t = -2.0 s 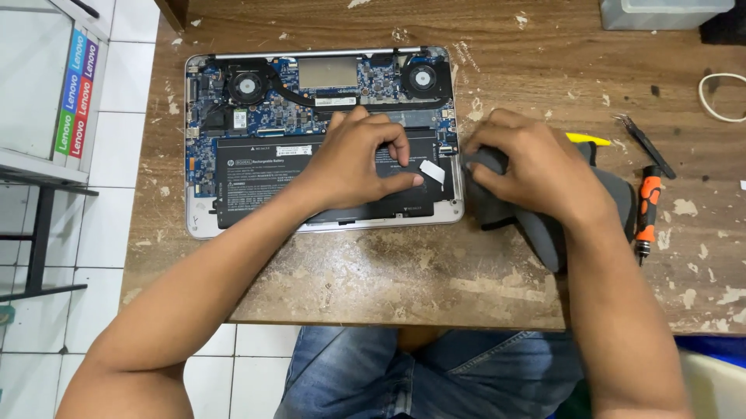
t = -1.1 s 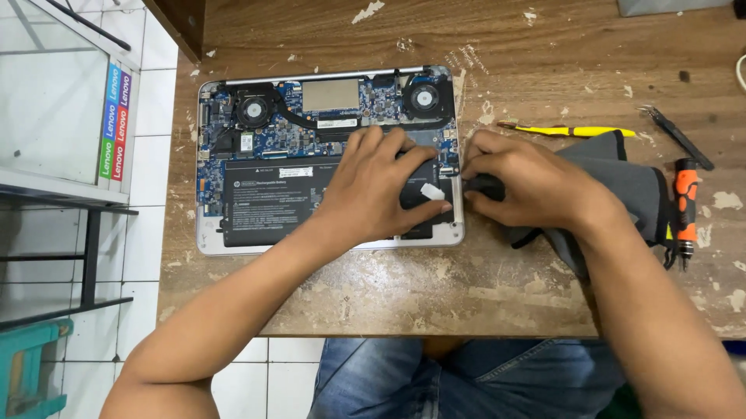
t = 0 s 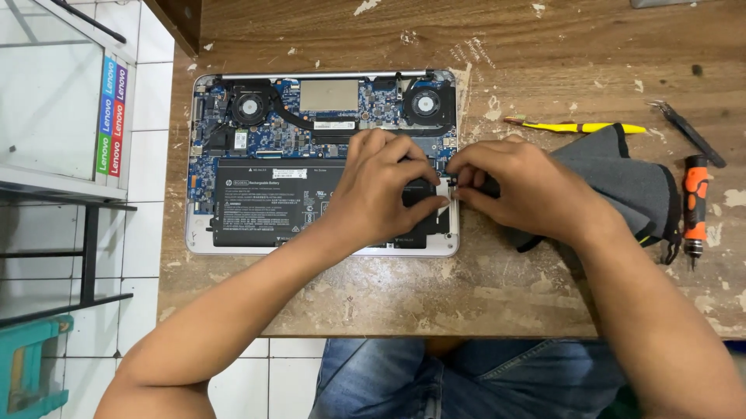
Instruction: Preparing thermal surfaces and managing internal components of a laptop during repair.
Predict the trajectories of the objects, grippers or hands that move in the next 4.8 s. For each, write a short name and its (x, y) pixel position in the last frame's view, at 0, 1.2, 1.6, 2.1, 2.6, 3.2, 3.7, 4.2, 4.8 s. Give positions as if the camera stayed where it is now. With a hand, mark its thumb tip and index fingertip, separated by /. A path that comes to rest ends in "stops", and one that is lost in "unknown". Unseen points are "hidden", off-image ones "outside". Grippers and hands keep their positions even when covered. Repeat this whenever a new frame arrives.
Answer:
left hand: (439, 201)/(431, 185) (443, 210)/(439, 197) (444, 207)/(441, 198) (441, 206)/(441, 200) stops
right hand: (461, 195)/(457, 183) (446, 184)/(459, 178) (451, 185)/(454, 176) (456, 185)/(457, 176) (460, 183)/(459, 175) (460, 191)/(458, 183) stops

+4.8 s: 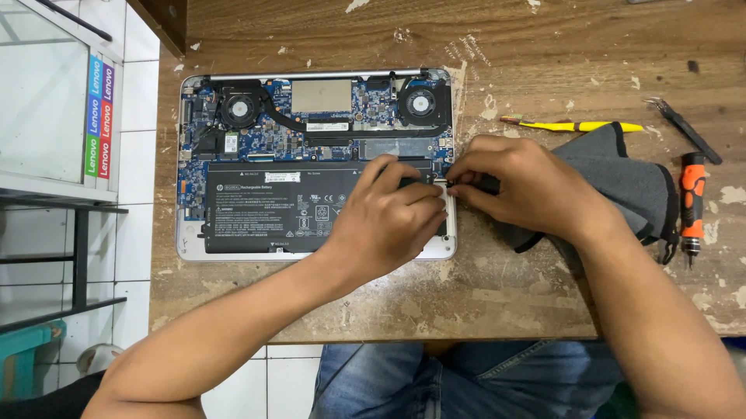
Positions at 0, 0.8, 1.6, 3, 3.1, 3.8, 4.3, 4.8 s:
yellow tweezers: (574, 126) (574, 126) (574, 126) (512, 129) (510, 131) (513, 149) (512, 151) (505, 148)
left hand: (441, 205)/(438, 204) (436, 208)/(435, 180) (435, 209)/(435, 188) (440, 262)/(439, 184) (440, 262)/(438, 182) (452, 255)/(441, 159) (453, 249)/(440, 176) (451, 247)/(441, 172)
right hand: (457, 192)/(455, 183) (458, 192)/(448, 186) (488, 194)/(488, 184) (497, 154)/(482, 149) (494, 155)/(475, 150) (479, 158)/(464, 155) (485, 164)/(470, 162) (473, 164)/(461, 167)

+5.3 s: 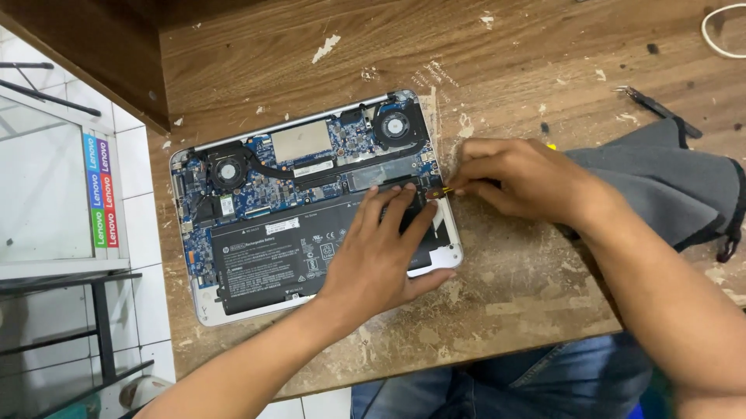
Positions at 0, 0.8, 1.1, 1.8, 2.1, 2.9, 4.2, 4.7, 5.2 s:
yellow tweezers: (491, 171) (478, 177) (474, 175) (484, 165) (487, 166) stops
right hand: (466, 188)/(453, 190) (458, 186)/(450, 187) (455, 188)/(447, 183) (453, 177)/(450, 175) (456, 178)/(450, 177) (463, 189)/(454, 186) (460, 178)/(451, 177) (456, 182)/(447, 181) (466, 183)/(451, 180)

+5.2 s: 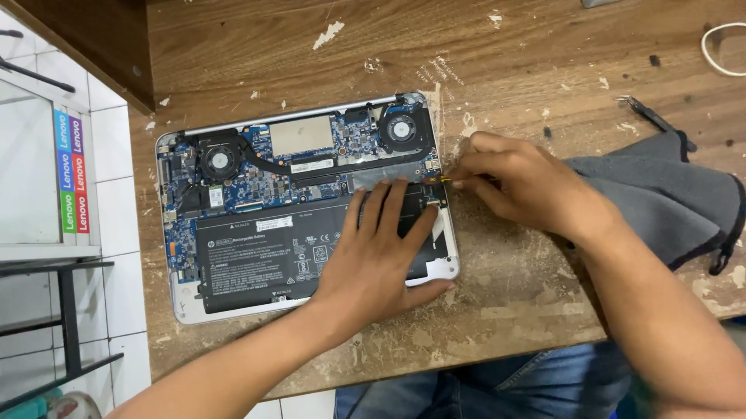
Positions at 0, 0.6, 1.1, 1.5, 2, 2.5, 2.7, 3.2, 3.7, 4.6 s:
opened silver laptop: (305, 207) (305, 207) (305, 207) (305, 207) (330, 230) (364, 202) (362, 201) (362, 199) (362, 200) (379, 229)
yellow tweezers: (492, 173) (477, 169) (473, 169) (472, 166) (489, 190) (499, 140) (480, 142) (469, 164) (467, 168) (474, 120)
left hand: (451, 284)/(431, 211) (454, 283)/(432, 209) (454, 300)/(437, 223) (469, 319)/(447, 236) (300, 190)/(218, 153) (315, 186)/(240, 146) (328, 181)/(260, 135) (395, 226)/(381, 178) (395, 227)/(382, 180) (415, 348)/(405, 215)
right hand: (465, 183)/(450, 180) (467, 177)/(455, 174) (452, 178)/(445, 165) (448, 182)/(439, 160) (460, 198)/(451, 165) (472, 141)/(476, 115) (452, 170)/(456, 121) (424, 172)/(432, 169) (421, 171)/(431, 171) (468, 140)/(460, 104)

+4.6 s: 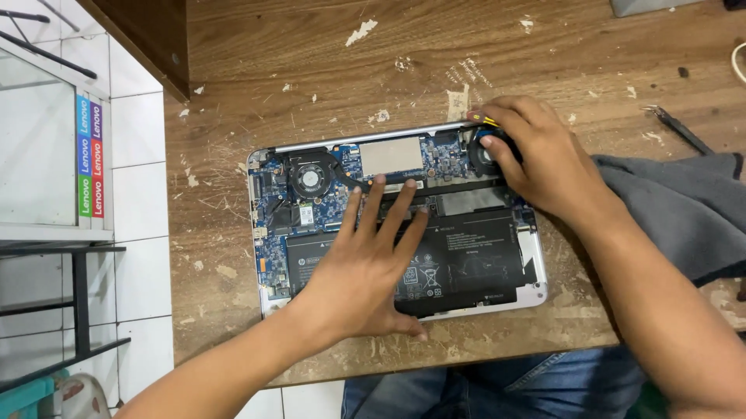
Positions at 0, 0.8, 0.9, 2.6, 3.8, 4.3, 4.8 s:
opened silver laptop: (396, 226) (378, 198) (381, 197) (380, 188) (387, 174) (390, 149) (386, 150)
yellow tweezers: (493, 123) (522, 196) (519, 210) (451, 227) (459, 208) (463, 180) (464, 189)
left hand: (425, 343)/(422, 213) (296, 255)/(310, 122) (235, 240)/(276, 113) (416, 75)/(384, 40) unknown
right hand: (486, 142)/(480, 107) (512, 193)/(496, 198) (487, 212)/(523, 218) (400, 289)/(405, 251) (410, 275)/(408, 226) (413, 241)/(424, 194) (450, 220)/(434, 166)

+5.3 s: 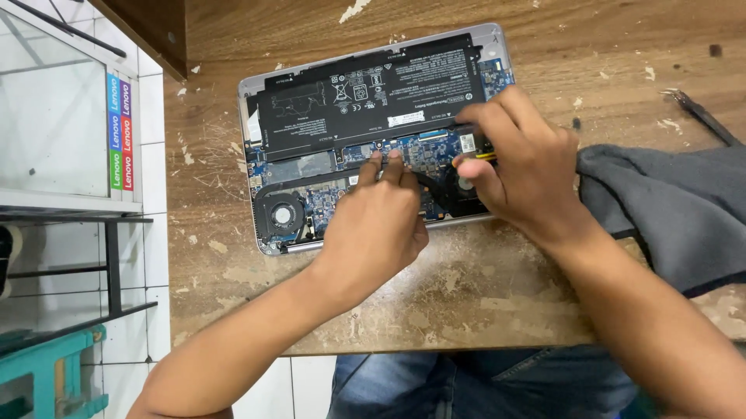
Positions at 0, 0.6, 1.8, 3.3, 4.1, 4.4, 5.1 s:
yellow tweezers: (490, 156) (474, 157) (465, 154) (463, 155) (466, 159) (466, 158) (461, 163)
left hand: (407, 219)/(402, 187) (407, 224)/(403, 175) (397, 209)/(413, 174) (417, 234)/(416, 192) (415, 233)/(415, 217) (415, 234)/(422, 217) (387, 243)/(379, 197)
right hand: (460, 172)/(463, 119) (433, 165)/(426, 134) (422, 175)/(423, 169) (416, 183)/(412, 167) (414, 186)/(424, 165) (414, 184)/(425, 165) (409, 190)/(412, 179)

